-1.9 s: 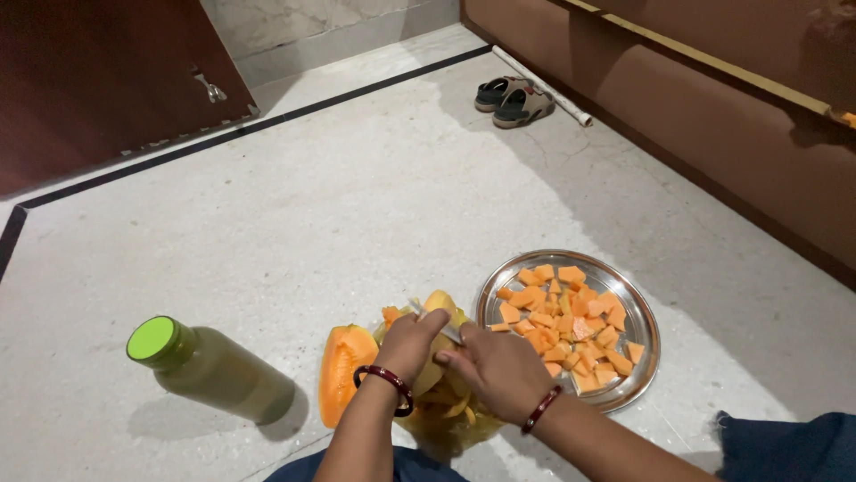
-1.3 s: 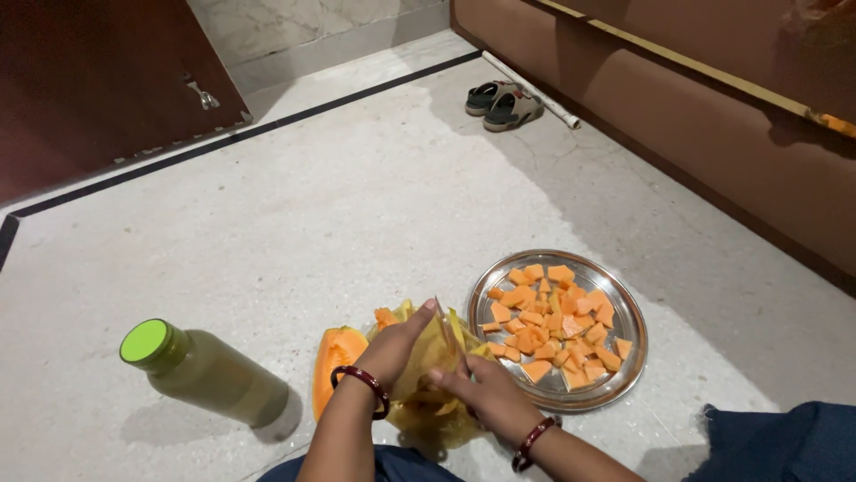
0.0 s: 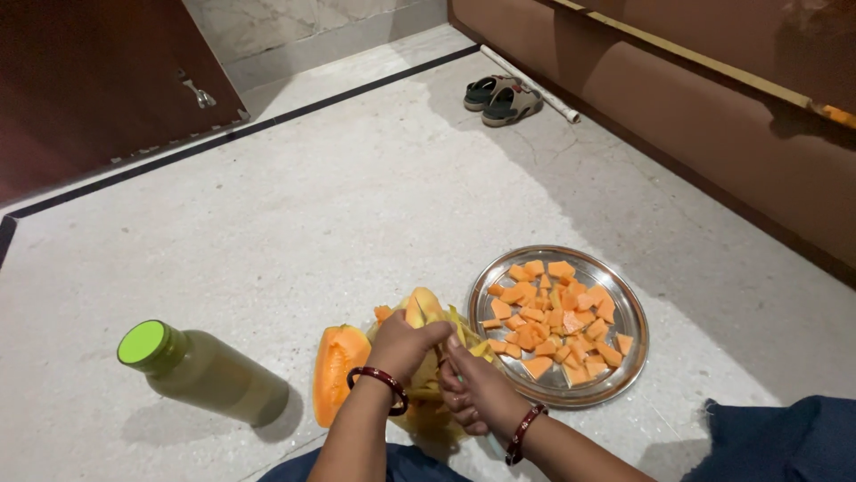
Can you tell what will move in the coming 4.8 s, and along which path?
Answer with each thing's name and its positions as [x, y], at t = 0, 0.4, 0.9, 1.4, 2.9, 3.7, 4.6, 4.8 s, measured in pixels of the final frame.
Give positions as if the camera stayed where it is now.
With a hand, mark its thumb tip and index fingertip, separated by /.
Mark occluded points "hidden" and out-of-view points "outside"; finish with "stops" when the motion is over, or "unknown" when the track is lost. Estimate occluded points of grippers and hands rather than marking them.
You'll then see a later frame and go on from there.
knife with pale green handle: [439, 343] [462, 351] [451, 341] [420, 329] [459, 379] [419, 356] [436, 322] [437, 340]
papaya wedge: [424, 329] [427, 335] [424, 338] [424, 323] [416, 335] [419, 334] [417, 317] [415, 312]
left hand: [445, 327]/[434, 323] [453, 307]/[445, 323] [405, 297]/[432, 316] [400, 290]/[428, 307] [388, 287]/[417, 305] [392, 295]/[428, 310] [400, 279]/[439, 312] [395, 279]/[418, 300]
right hand: [454, 339]/[462, 387] [463, 344]/[481, 389] [425, 364]/[452, 379] [417, 367]/[441, 371] [462, 356]/[468, 396] [436, 374]/[455, 398] [424, 353]/[446, 352] [426, 347]/[437, 353]

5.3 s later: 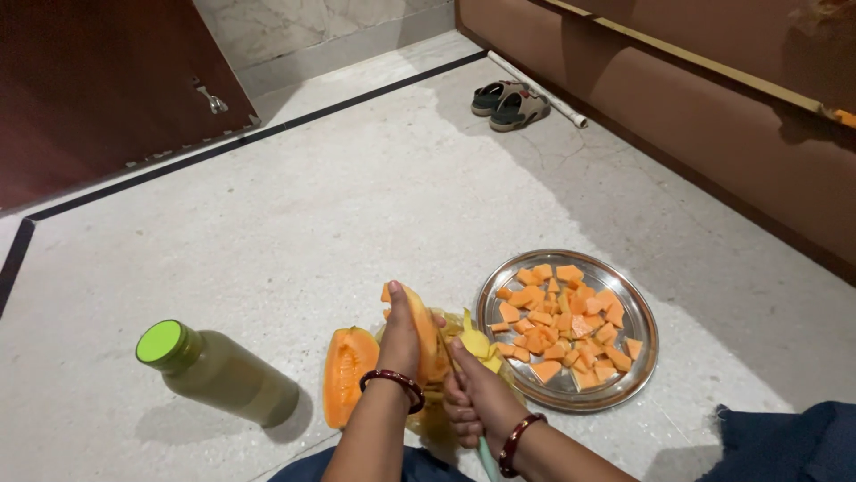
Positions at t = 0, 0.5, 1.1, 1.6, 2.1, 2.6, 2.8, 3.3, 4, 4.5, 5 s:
knife with pale green handle: [456, 371] [485, 344] [621, 283] [603, 299] [591, 346] [584, 385] [581, 401] [600, 311] [592, 314] [593, 311] [578, 308]
papaya wedge: [420, 329] [434, 336] [578, 334] [592, 349] [570, 334] [541, 329] [533, 332] [558, 334] [555, 343] [558, 340] [559, 336]
long peeled papaya slice: hidden hidden hidden hidden hidden hidden [588, 301] [594, 290] [603, 273] stops
left hand: [390, 283]/[440, 322] [412, 301]/[446, 321] [585, 334]/[573, 330] [595, 354]/[586, 356] [579, 333]/[572, 344] [553, 320]/[536, 324] [540, 311]/[535, 325] [549, 334]/[547, 335] [553, 338]/[541, 334] [561, 336]/[548, 330] [562, 329]/[551, 327]
right hand: [455, 340]/[469, 397] [488, 362]/[493, 378] [607, 357]/[619, 301] [607, 384]/[618, 317] [581, 364]/[588, 361] [562, 384]/[558, 409] [565, 367]/[576, 406] [583, 323]/[599, 349] [588, 325]/[613, 364] [593, 318]/[607, 360] [585, 323]/[597, 371]

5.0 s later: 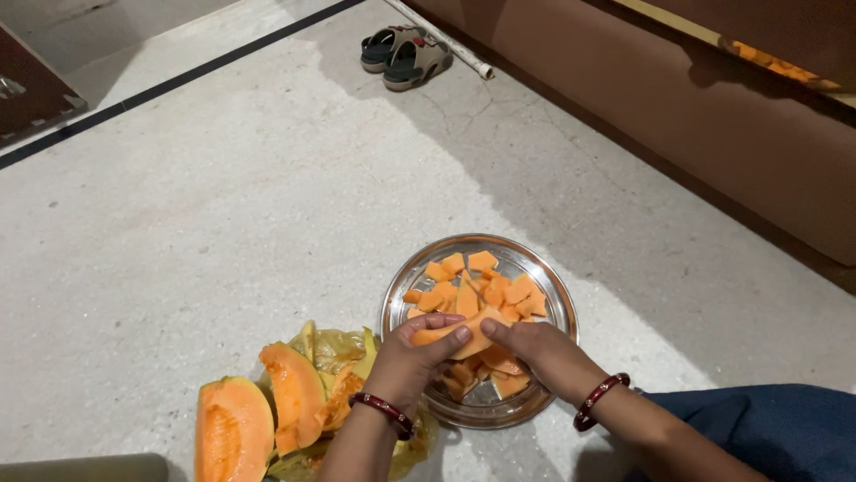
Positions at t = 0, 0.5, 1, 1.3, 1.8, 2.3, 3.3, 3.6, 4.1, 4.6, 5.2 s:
knife with pale green handle: [483, 300] [475, 304] [471, 306] [473, 316] [463, 320] [460, 318] [491, 330] [512, 315] [519, 305] [520, 300] [510, 306]
long peeled papaya slice: [467, 296] [467, 296] [467, 296] [467, 296] [467, 296] [467, 296] [467, 296] [467, 296] [466, 302] [468, 299] [492, 310]
left hand: [464, 330]/[457, 324] [465, 326]/[463, 321] [467, 325]/[467, 322] [470, 326]/[469, 324] [470, 325]/[465, 326] [471, 330]/[459, 326] [464, 334]/[459, 332] [458, 354]/[449, 323] [476, 363]/[461, 322] [476, 374]/[474, 328] [444, 312]/[429, 280]
right hand: [490, 319]/[507, 368] [484, 327]/[508, 370] [480, 330]/[483, 365] [484, 328]/[495, 367] [481, 339]/[510, 380] [483, 344]/[504, 380] [500, 327]/[510, 367] [510, 377]/[531, 345] [506, 359]/[522, 340] [509, 344]/[521, 328] [499, 349]/[514, 337]

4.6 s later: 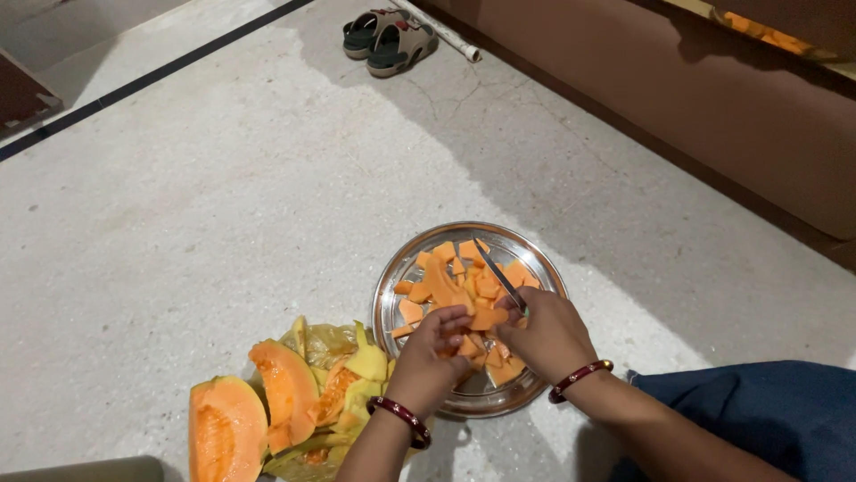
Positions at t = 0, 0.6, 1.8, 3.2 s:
knife with pale green handle: [508, 287] [498, 293] [556, 279] [498, 312]
long peeled papaya slice: [447, 289] [469, 300] [479, 359] [460, 351]
left hand: [467, 362]/[463, 316] [433, 301]/[418, 269] [439, 323]/[450, 312] [450, 326]/[460, 321]
right hand: [498, 331]/[510, 315] [488, 337]/[504, 324] [528, 345]/[543, 323] [497, 333]/[507, 357]

